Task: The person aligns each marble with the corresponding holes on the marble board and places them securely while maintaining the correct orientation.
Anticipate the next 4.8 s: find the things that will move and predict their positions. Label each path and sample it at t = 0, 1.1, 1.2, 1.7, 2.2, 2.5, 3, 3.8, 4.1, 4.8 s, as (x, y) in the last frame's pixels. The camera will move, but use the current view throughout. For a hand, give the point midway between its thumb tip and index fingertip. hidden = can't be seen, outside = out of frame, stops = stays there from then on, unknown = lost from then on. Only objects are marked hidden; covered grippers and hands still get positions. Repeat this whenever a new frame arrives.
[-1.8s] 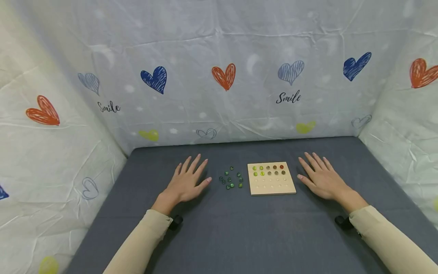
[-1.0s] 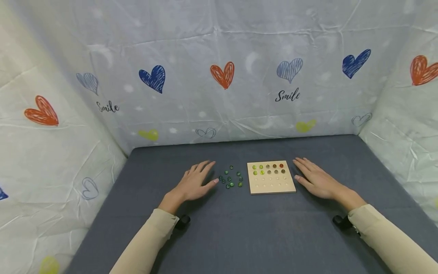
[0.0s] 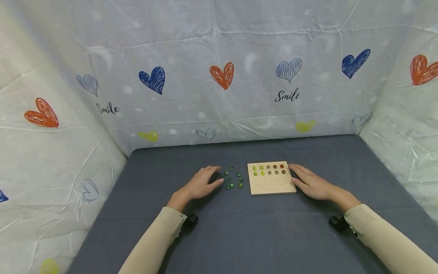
green glass marble: (221, 177) (221, 177) (221, 177) (221, 178) (221, 176) (221, 175) (227, 174) (242, 173) (248, 174) (258, 174)
left hand: (210, 172) (209, 177) (209, 177) (209, 178) (208, 177) (209, 176) (215, 174) (230, 173) (235, 173) (246, 174)

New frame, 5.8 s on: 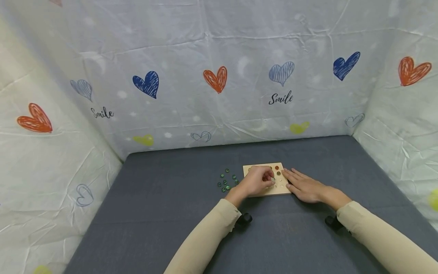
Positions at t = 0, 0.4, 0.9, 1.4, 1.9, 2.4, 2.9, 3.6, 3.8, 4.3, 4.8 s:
left hand: (260, 179) (265, 177) (266, 177) (264, 177) (254, 177) (240, 176) (220, 173) (204, 176) (206, 179) (207, 181) (207, 183)

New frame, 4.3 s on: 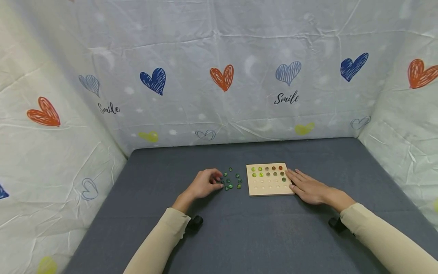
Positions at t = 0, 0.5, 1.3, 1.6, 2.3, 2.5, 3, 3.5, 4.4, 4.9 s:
green glass marble: (222, 183) (223, 182) (222, 182) (222, 182) (228, 179) (232, 178) (240, 177) (247, 177) (262, 179) (270, 181)
left hand: (210, 179) (211, 181) (210, 182) (210, 181) (215, 178) (219, 177) (227, 177) (235, 177) (249, 178) (256, 180)

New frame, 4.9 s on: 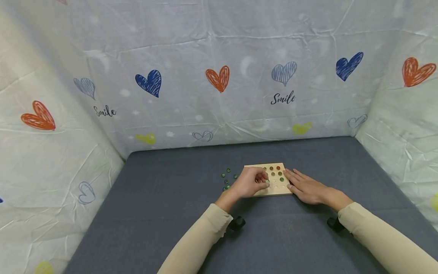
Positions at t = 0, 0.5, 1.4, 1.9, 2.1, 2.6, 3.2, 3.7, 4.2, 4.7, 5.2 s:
green glass marble: (268, 181) (275, 184) (283, 185) stops
left hand: (254, 181) (261, 183) (269, 184) (269, 183) (268, 184) (261, 182) (239, 176) (218, 176) (208, 173) stops

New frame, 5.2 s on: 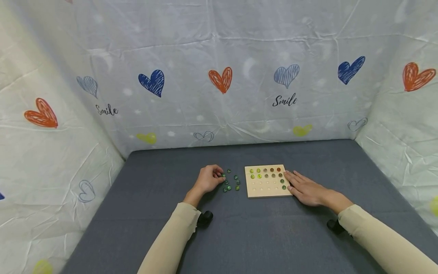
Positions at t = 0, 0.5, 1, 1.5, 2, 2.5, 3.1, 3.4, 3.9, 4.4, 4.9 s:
green glass marble: (224, 175) (224, 175) (222, 176) (221, 175) (223, 175) (229, 175) (240, 176) (244, 177) (249, 178) (255, 178) (261, 181)
left hand: (212, 174) (212, 175) (211, 175) (209, 174) (211, 174) (217, 175) (228, 176) (231, 176) (237, 177) (243, 177) (249, 179)

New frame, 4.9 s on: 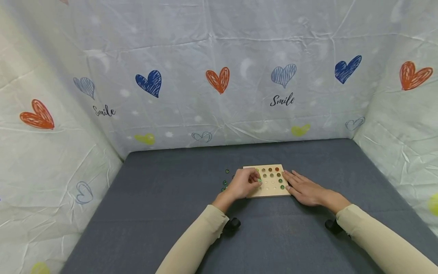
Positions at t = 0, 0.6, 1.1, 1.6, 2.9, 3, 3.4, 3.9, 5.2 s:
green glass marble: (259, 181) (270, 181) stops
left hand: (247, 179) (257, 181) (259, 179) (258, 179) (221, 182) (218, 183) (211, 187) stops

